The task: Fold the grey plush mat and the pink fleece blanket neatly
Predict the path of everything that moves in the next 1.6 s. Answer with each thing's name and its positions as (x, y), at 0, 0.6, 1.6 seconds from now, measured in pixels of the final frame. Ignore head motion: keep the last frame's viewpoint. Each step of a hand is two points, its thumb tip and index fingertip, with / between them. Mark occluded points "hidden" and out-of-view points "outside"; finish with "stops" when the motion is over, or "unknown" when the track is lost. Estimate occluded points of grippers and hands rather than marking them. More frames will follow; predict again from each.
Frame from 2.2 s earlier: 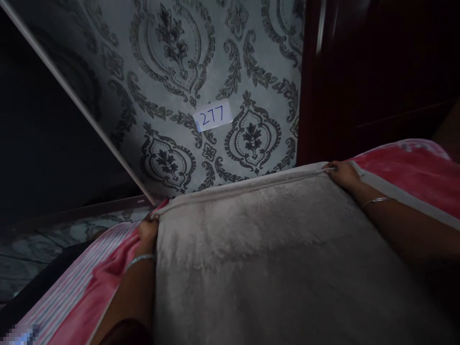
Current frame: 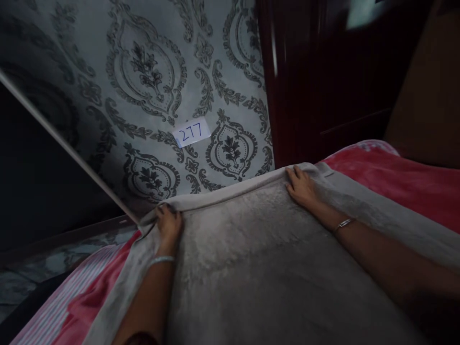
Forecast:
left hand: (175, 214)/(166, 208) (185, 219)/(185, 212) (185, 223)/(174, 216)
right hand: (286, 183)/(286, 167) (298, 165)/(298, 167) (279, 190)/(279, 182)

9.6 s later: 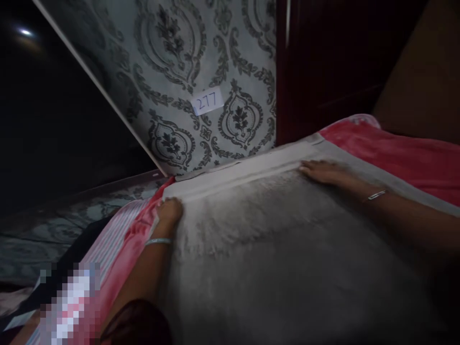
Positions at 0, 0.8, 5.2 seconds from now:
grey plush mat: (277, 254) (272, 262) (272, 271)
right hand: (297, 170)/(299, 164) (425, 211)/(420, 200) (440, 202)/(424, 199)

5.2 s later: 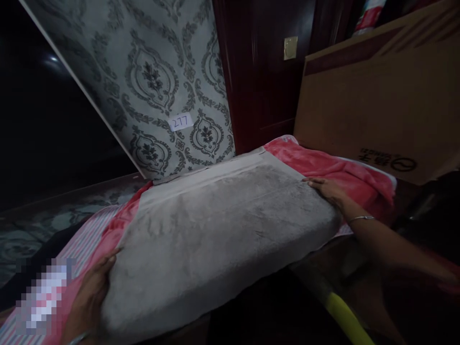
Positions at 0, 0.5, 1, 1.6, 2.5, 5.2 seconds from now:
grey plush mat: (223, 235) (236, 228) (234, 226) (235, 226) (221, 231) (217, 231)
left hand: (117, 256)/(118, 252) (116, 258)/(120, 253) (144, 255)/(150, 249) (138, 256)/(145, 253) (133, 252)/(137, 250) unknown
right hand: (307, 184)/(302, 183) (296, 185)/(294, 182) (276, 200)/(274, 197) (278, 198)/(279, 199) (276, 194)/(273, 194) (300, 185)/(295, 182)

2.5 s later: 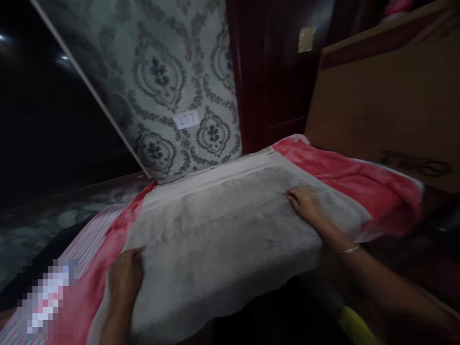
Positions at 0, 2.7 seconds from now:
right hand: (289, 196)/(285, 197) (315, 188)/(309, 184)

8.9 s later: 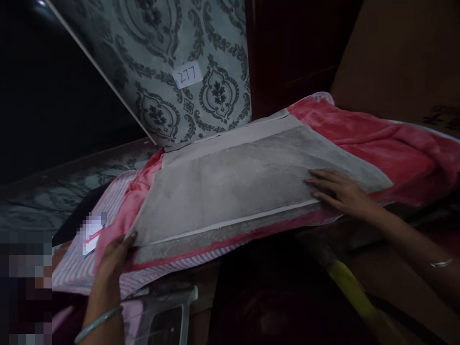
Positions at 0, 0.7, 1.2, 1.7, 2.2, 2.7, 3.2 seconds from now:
grey plush mat: (241, 182) (240, 182) (240, 181) (246, 182) (241, 183) (239, 182) (231, 176)
left hand: (137, 231)/(135, 238) (193, 224)/(202, 218) (199, 213)/(202, 211) (214, 199)/(209, 186) (165, 182)/(160, 178) (165, 172)/(162, 171) unknown
right hand: (315, 192)/(304, 181) (287, 201)/(273, 198) (276, 190)/(266, 185) (251, 191)/(247, 178) (250, 191)/(246, 178) (249, 189)/(244, 176) (247, 182)/(243, 169)

